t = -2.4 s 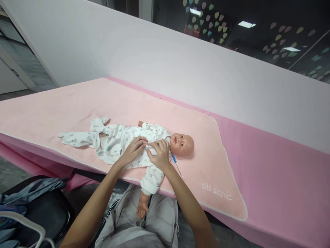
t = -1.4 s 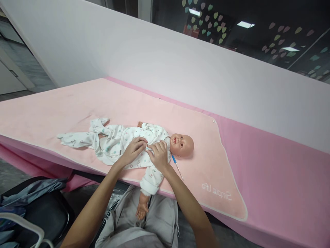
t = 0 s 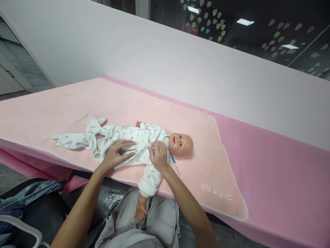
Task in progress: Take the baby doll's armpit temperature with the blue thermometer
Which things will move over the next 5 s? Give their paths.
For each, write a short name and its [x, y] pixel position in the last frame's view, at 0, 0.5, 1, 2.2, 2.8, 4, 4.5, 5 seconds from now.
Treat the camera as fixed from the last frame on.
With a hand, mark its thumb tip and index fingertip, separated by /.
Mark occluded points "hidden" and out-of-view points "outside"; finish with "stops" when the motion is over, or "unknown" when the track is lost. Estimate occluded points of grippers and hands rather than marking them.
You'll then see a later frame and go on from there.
blue thermometer: [175, 164] [175, 164] [175, 164] [175, 164] [175, 164] [177, 166] [179, 135] [171, 135]
left hand: [135, 153]/[136, 146] [134, 153]/[135, 150] [133, 149]/[134, 149] [131, 152]/[133, 150] [129, 151]/[133, 152] [132, 154]/[133, 149] [133, 153]/[132, 151] [133, 153]/[132, 152]
right hand: [149, 147]/[149, 146] [142, 154]/[139, 148] [137, 154]/[137, 151] [130, 151]/[134, 150] [135, 151]/[133, 151] [183, 174]/[182, 172] [195, 131]/[200, 151] [183, 126]/[192, 139]

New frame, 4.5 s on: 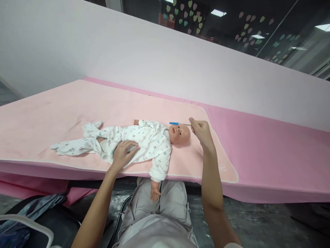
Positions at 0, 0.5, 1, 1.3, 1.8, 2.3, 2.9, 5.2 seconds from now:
blue thermometer: [179, 124] [171, 126] [175, 124] [177, 122] [176, 128] [173, 120] [180, 121] [177, 151]
left hand: [138, 148]/[137, 147] [138, 148]/[137, 148] [138, 148]/[137, 148] [138, 148]/[137, 148] [138, 148]/[137, 148] [138, 149]/[137, 148] [138, 148]/[137, 148] [160, 135]/[160, 137]
right hand: [192, 119]/[199, 133] [182, 116]/[190, 126] [185, 115]/[191, 125] [186, 116]/[192, 125] [183, 116]/[192, 126] [181, 115]/[191, 123] [187, 112]/[198, 123] [162, 139]/[159, 138]

